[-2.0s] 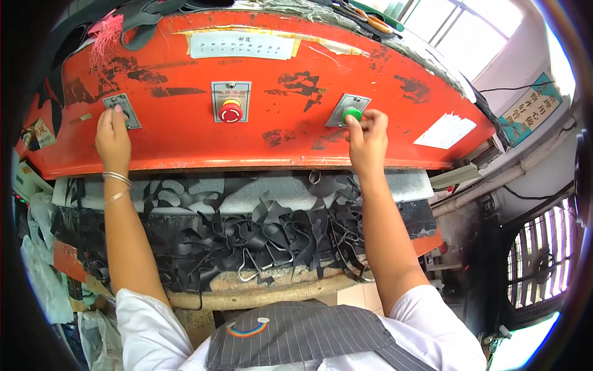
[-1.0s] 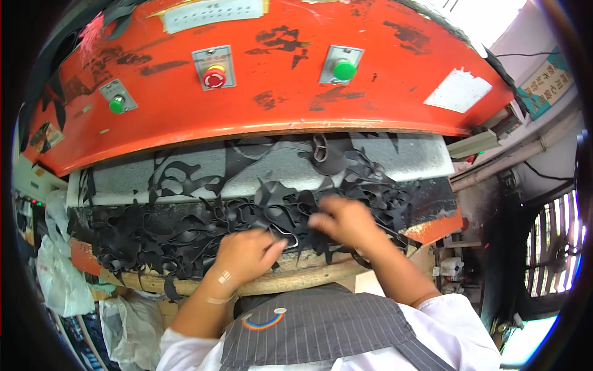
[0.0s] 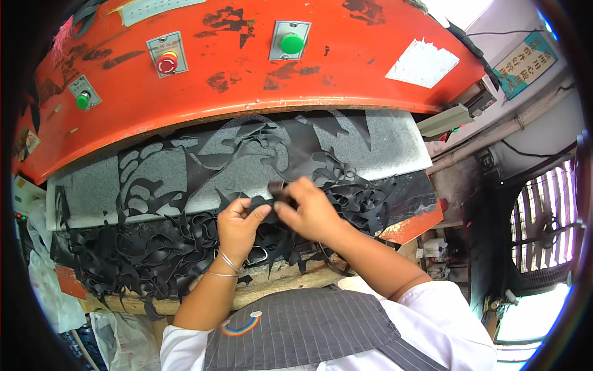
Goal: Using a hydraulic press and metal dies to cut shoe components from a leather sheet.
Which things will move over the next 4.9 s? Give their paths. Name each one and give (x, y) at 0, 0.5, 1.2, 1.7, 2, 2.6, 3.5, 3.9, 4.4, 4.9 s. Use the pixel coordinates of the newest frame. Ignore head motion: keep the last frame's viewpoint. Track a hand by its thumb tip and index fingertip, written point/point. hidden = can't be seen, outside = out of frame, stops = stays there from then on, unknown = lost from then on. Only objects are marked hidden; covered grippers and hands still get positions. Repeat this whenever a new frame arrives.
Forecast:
small curved metal cutting die: (278, 190) (299, 161) (301, 161) (296, 168) (296, 168) (296, 168) (311, 146) (311, 142) stops
small stack of cut black leather pieces: (258, 203) (241, 206) (202, 205) (68, 180) (233, 303) (246, 291) (304, 177) stops
sliding press table with gray cutting board: (246, 195) (246, 195) (246, 195) (246, 195) (227, 198) (254, 182) (255, 190) stops
left hand: (266, 209)/(262, 205) (246, 210)/(243, 208) (205, 198)/(201, 192) (64, 169)/(69, 172) (235, 301)/(230, 297) (254, 290)/(248, 288) (311, 178)/(304, 174) (313, 176)/(306, 175) (310, 171)/(308, 156) (308, 171)/(307, 158)
right hand: (281, 208)/(285, 196) (294, 186)/(301, 157) (292, 185)/(302, 156) (314, 108)/(332, 110) (276, 299)/(282, 278) (284, 297)/(286, 281) (325, 141)/(304, 139) (321, 144)/(314, 124) (329, 145)/(336, 142) (337, 156)/(342, 156)

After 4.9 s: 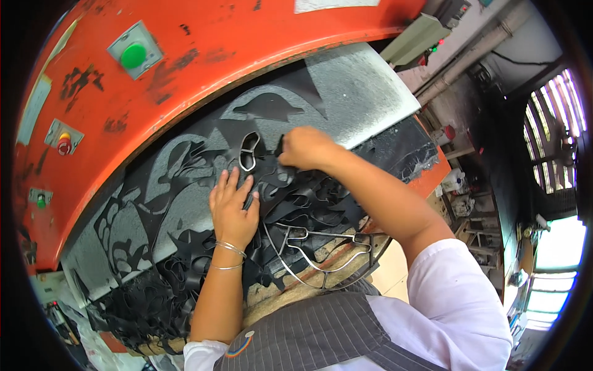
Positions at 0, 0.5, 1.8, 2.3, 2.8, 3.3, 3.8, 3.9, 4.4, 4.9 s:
small curved metal cutting die: (248, 151) (255, 156) (249, 155) (247, 154) (240, 172) (240, 172) (240, 172) (240, 172) (266, 108) (244, 132)
small stack of cut black leather pieces: (248, 200) (253, 206) (258, 205) (259, 201) (68, 274) (241, 334) (243, 327) (239, 319) (245, 201) (235, 160)
left hand: (252, 194)/(247, 179) (258, 201)/(252, 192) (262, 203)/(255, 201) (263, 202)/(257, 198) (58, 266)/(62, 260) (249, 334)/(242, 329) (248, 323)/(242, 320) (250, 321)/(243, 318) (251, 200)/(243, 196) (241, 159)/(233, 157)
right hand: (286, 159)/(293, 154) (268, 158)/(245, 135) (266, 176)/(249, 151) (267, 174)/(245, 146) (174, 150)/(184, 109) (281, 324)/(283, 305) (284, 311)/(283, 296) (257, 293)/(265, 269) (267, 122)/(268, 99) (253, 145)/(254, 117)

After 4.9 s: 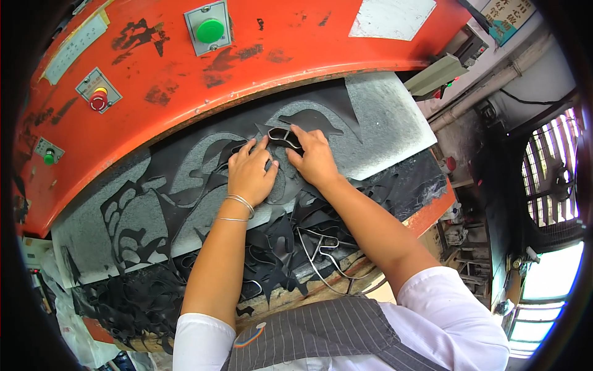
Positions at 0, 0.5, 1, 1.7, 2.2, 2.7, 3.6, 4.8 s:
small curved metal cutting die: (284, 138) (279, 140) (279, 140) (279, 140) (308, 115) (311, 129) hidden (344, 194)
small stack of cut black leather pieces: (269, 165) (109, 195) (165, 249) (269, 309) (278, 176) (188, 188) (271, 334) (261, 333)
sliding press table with gray cutting board: (248, 199) (248, 199) (248, 199) (248, 199) (248, 199) (248, 199) (248, 210) outside
left hand: (275, 165)/(267, 162) (109, 181)/(118, 186) (167, 290)/(169, 294) (288, 310)/(281, 311) (282, 172)/(274, 170) (198, 171)/(204, 179) (276, 328)/(267, 330) (270, 322)/(267, 323)
right hand: (289, 153)/(294, 126) (277, 154)/(299, 112) (265, 292)/(272, 272) (296, 275)/(292, 253) (307, 125)/(311, 110) (307, 143)/(318, 112) (308, 322)/(305, 312) (345, 212)/(342, 186)

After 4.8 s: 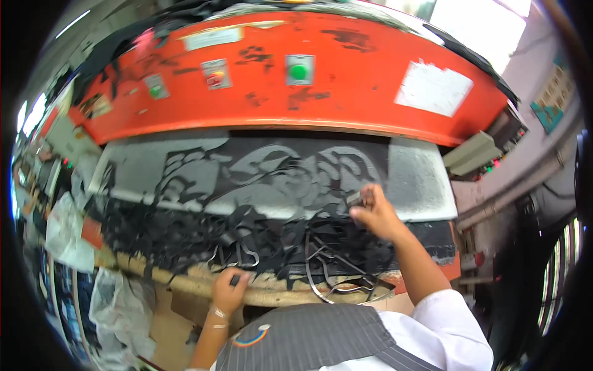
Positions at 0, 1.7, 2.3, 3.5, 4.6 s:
large crescent-shaped metal cutting die: (345, 272) (345, 272) (345, 272) (345, 272) (322, 280)
left hand: (249, 276)/(246, 277) (174, 325)/(179, 322) (234, 233)/(231, 221) (114, 216)/(113, 210) (172, 246)/(162, 224)
right hand: (352, 212)/(357, 195) (285, 253)/(286, 234) (278, 207)/(284, 183) (167, 267)/(170, 241) (300, 312)/(316, 286)

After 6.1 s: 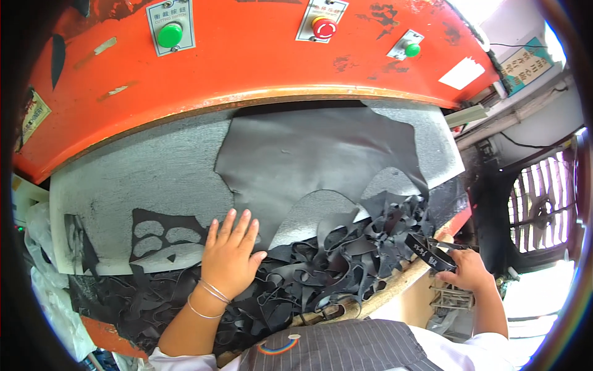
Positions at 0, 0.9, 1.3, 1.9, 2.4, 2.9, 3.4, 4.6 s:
large crescent-shaped metal cutting die: (434, 252) (409, 252) (417, 247) (427, 202) (290, 179) (291, 181) (286, 182) hidden
black leather sheet: (310, 158) (327, 156) (332, 155) (318, 155) stops
left hand: (262, 256)/(253, 224) (265, 170)/(254, 138) (249, 218)/(237, 185) (248, 244)/(237, 224) (248, 244)/(234, 226) (243, 237)/(235, 227) (241, 238)/(235, 230) (201, 368)/(199, 345)
right hand: (437, 281)/(451, 263) (405, 269)/(412, 266) (396, 274)/(390, 269) (423, 214)/(427, 209) (317, 161)/(323, 158) (331, 196)/(335, 154) (329, 192)/(333, 155) (481, 129)/(501, 123)

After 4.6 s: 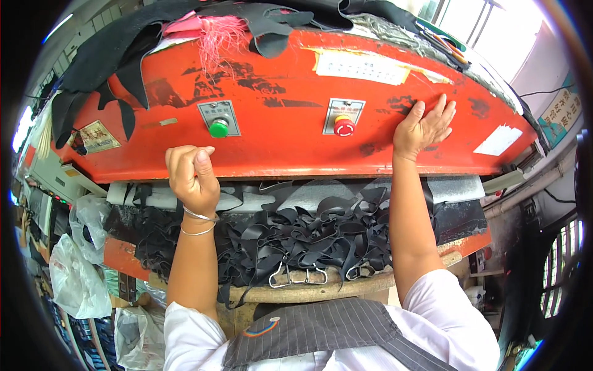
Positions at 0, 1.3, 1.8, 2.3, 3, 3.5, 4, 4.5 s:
large crescent-shaped metal cutting die: hidden (299, 162) (302, 156) (380, 187) (374, 145) (369, 147) (367, 151) (380, 162)
left hand: (205, 145)/(209, 149) (258, 240)/(257, 229) (258, 164)/(265, 156) (256, 163)/(262, 156) (347, 174)/(344, 168) (345, 175)/(344, 170) (348, 176)/(347, 171) (207, 124)/(211, 125)
right hand: (417, 101)/(444, 97) (308, 258)/(316, 243) (285, 151)/(292, 156) (388, 182)/(384, 178) (382, 155)/(380, 155) (379, 172)/(385, 154) (378, 174)/(387, 161) (406, 122)/(418, 114)

